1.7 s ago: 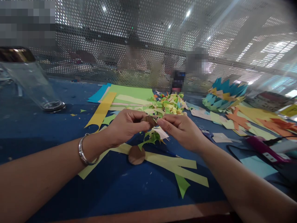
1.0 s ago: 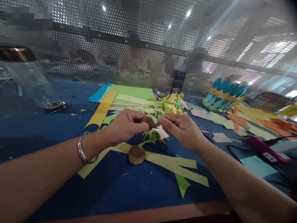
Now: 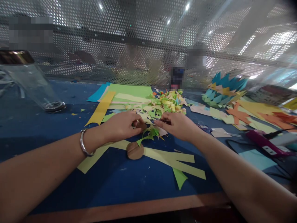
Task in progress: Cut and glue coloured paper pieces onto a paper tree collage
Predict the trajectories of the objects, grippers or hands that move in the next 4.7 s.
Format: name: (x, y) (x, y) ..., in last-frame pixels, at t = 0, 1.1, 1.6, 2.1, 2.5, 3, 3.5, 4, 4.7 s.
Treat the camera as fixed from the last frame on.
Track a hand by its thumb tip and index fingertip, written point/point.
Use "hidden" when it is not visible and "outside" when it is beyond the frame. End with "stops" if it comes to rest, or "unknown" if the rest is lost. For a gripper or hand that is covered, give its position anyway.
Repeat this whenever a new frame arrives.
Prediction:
small scissors: (162, 121) (163, 122) (164, 123) (163, 125) (166, 121) (162, 125) (162, 126) (169, 122) (156, 111)
small brown cardboard circle: (141, 126) (138, 119) stops
yellow paper strip: (102, 108) (102, 108) (102, 108) (102, 108) (102, 108) (102, 107) (98, 105) (98, 92) (143, 112)
left hand: (143, 128)/(141, 124) (141, 122)/(143, 120) (140, 121)/(139, 122) (121, 120)/(120, 119) (106, 137)/(110, 130) (107, 105)/(99, 99) (106, 97)/(102, 92) (104, 82)/(99, 81) (148, 110)/(142, 108)
right hand: (155, 122)/(168, 126) (162, 127)/(160, 124) (162, 130)/(161, 127) (164, 130)/(165, 132) (164, 126)/(165, 126) (161, 128)/(162, 129) (160, 131)/(160, 131) (167, 125)/(167, 125) (148, 115)/(151, 119)

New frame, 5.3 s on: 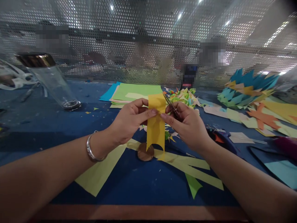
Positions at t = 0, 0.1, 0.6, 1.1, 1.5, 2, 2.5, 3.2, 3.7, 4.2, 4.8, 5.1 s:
small scissors: (172, 108) (172, 108) (174, 108) (149, 150) (158, 140) (164, 120) (163, 120) (164, 121) (169, 113) (168, 108) stops
large brown cardboard circle: (145, 152) (145, 152) (145, 152) (146, 154) (151, 140) (155, 127) (154, 129) (154, 131) (155, 127) (152, 115) (154, 114) (153, 113)
yellow paper strip: (156, 121) (157, 122) (157, 120) (139, 103) (142, 107) (151, 110) (153, 111) (155, 110) (156, 110) (152, 101) stops
left hand: (159, 110)/(157, 107) (160, 111)/(159, 107) (160, 120)/(162, 121) (140, 101)/(143, 101) (144, 105)/(147, 108) (155, 118)/(157, 121) (156, 122)/(162, 125) (157, 129)/(165, 124) (160, 124)/(162, 117) (157, 113)/(158, 110) (157, 112)/(159, 108) (158, 111)/(158, 106)
right hand: (160, 114)/(167, 115) (161, 114)/(168, 116) (165, 114)/(170, 117) (147, 163)/(149, 149) (153, 146)/(155, 142) (159, 124)/(163, 126) (159, 123)/(163, 126) (157, 123)/(162, 125) (161, 121)/(165, 121) (166, 113)/(173, 122) (169, 112)/(173, 123) (169, 111)/(173, 122)

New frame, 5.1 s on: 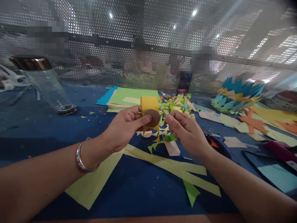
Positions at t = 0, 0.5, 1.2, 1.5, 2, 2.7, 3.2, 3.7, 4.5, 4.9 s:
small scissors: (165, 114) (167, 121) (167, 114) (165, 113) (165, 117) (164, 118) (165, 121) (164, 122) (163, 122) (161, 122)
yellow paper strip: (150, 105) (151, 108) (151, 106) (150, 105) (154, 106) (156, 107) (159, 107) (163, 109) stops
left hand: (156, 116)/(156, 112) (158, 122)/(159, 121) (156, 120)/(158, 117) (155, 116)/(157, 112) (158, 119)/(159, 114) (158, 120)/(161, 113) (156, 120)/(153, 101) (156, 121)/(153, 102) (155, 124)/(154, 103) (153, 125)/(154, 104)
right hand: (167, 117)/(171, 127) (162, 128)/(161, 118) (166, 120)/(165, 120) (167, 118)/(167, 124) (166, 118)/(170, 131) (167, 120)/(172, 133) (166, 121)/(175, 134) (166, 121)/(174, 134) (165, 122)/(174, 136) (164, 121)/(168, 134)

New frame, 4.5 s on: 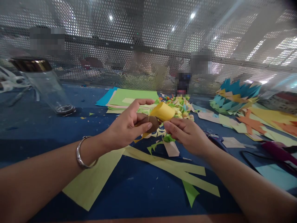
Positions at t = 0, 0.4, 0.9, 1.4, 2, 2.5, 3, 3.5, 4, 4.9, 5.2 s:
small scissors: (162, 123) (161, 123) (160, 125) (160, 127) (160, 129) (160, 132) (160, 129) (161, 130) (177, 115) (165, 122) (165, 121)
large brown cardboard circle: (150, 124) (149, 123) (150, 127) (150, 130) (149, 133) (148, 136) (148, 137) (149, 138) (158, 120) (152, 121) (154, 122)
yellow paper strip: (162, 111) (164, 111) (158, 114) (159, 116) (160, 117) (159, 120) (159, 128) (159, 136) (159, 144) stops
left hand: (155, 125)/(154, 104) (153, 126)/(154, 105) (154, 129)/(155, 106) (154, 132)/(157, 106) (152, 138)/(162, 107) (150, 140)/(162, 110) unknown
right hand: (164, 123)/(173, 136) (163, 122)/(167, 135) (162, 126)/(167, 138) (162, 127)/(170, 140) (161, 131)/(170, 141) (160, 134)/(171, 143) (161, 130)/(173, 140) (154, 139)/(159, 139) (166, 121)/(169, 123) (168, 117)/(164, 129) (166, 118)/(165, 132)

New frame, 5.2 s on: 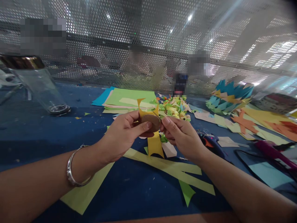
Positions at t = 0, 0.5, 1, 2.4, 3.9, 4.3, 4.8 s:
large brown cardboard circle: (151, 123) (151, 125) (151, 125) (149, 126) (148, 125) (148, 126) (148, 128)
left hand: (156, 124)/(158, 117) (158, 125)/(161, 120) (158, 127)/(160, 122) (155, 127)/(155, 125) (154, 128)/(153, 129) (153, 129)/(151, 131) (152, 131)/(144, 137)
right hand: (163, 118)/(162, 133) (163, 119)/(164, 134) (163, 120)/(166, 135) (162, 123)/(171, 137) (162, 123)/(172, 137) (162, 124)/(174, 137) (162, 126)/(177, 137)

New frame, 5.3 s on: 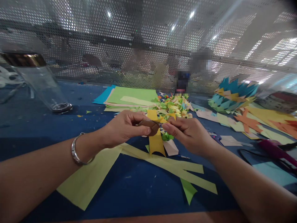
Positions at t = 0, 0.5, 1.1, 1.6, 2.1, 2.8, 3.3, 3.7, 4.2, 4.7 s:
small scissors: (160, 124) (159, 126) (163, 122) (162, 120) (165, 127) (162, 129) (170, 124) (174, 118) (175, 119) (174, 121)
large brown cardboard circle: (149, 128) (148, 129) (148, 130) (137, 142) (135, 146) (135, 146) (135, 146) (135, 146) (136, 142) (115, 152)
left hand: (153, 131)/(151, 135) (152, 133)/(154, 135) (152, 136)/(151, 134) (143, 146)/(141, 138) (142, 125)/(141, 125) (142, 121)/(146, 123) (149, 135)/(145, 133) (147, 126)/(144, 128) (138, 146)/(144, 133) (138, 144)/(136, 140)
right hand: (163, 125)/(179, 136) (162, 126)/(178, 137) (164, 122)/(176, 134) (161, 121)/(174, 130) (159, 132)/(168, 134) (161, 134)/(161, 132) (166, 128)/(169, 131) (169, 121)/(173, 124) (170, 122)/(176, 125) (171, 125)/(176, 127)

